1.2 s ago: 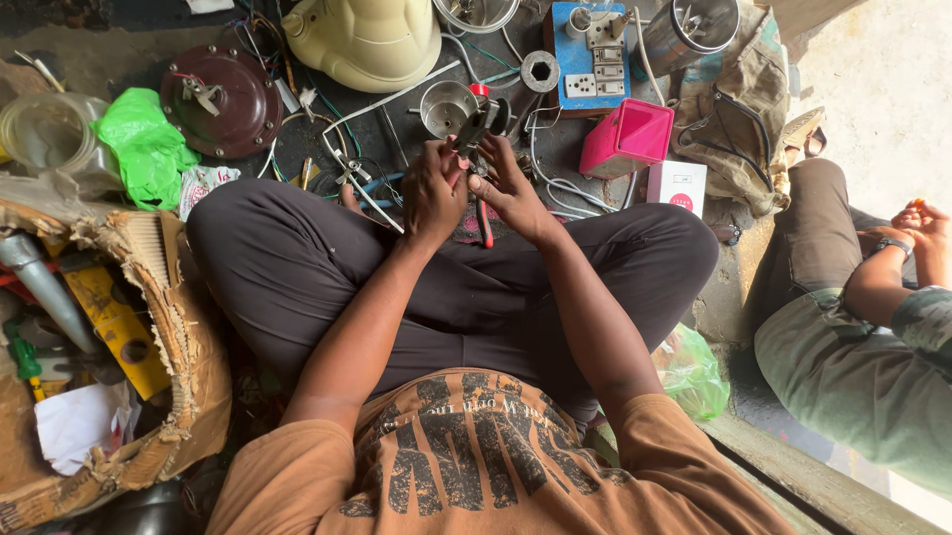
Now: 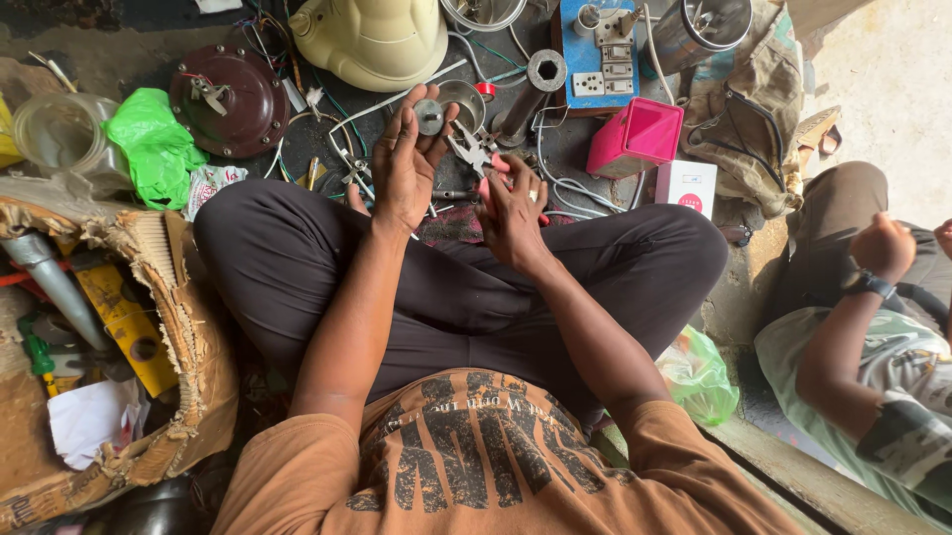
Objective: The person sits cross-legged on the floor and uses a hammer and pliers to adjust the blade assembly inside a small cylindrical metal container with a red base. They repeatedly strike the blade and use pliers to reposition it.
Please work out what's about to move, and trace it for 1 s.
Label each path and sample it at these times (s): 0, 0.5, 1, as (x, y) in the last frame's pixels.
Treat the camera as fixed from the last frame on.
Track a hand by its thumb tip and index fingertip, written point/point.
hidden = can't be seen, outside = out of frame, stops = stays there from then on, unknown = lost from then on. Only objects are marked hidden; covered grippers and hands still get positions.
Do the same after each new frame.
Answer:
small round metal blade assembly part: (428, 116) (450, 118) (445, 115)
left hand: (410, 119)/(420, 91) (436, 133)/(442, 95) (439, 132)/(436, 96)
right hand: (475, 213)/(480, 167) (480, 176)/(493, 166) (477, 173)/(495, 164)

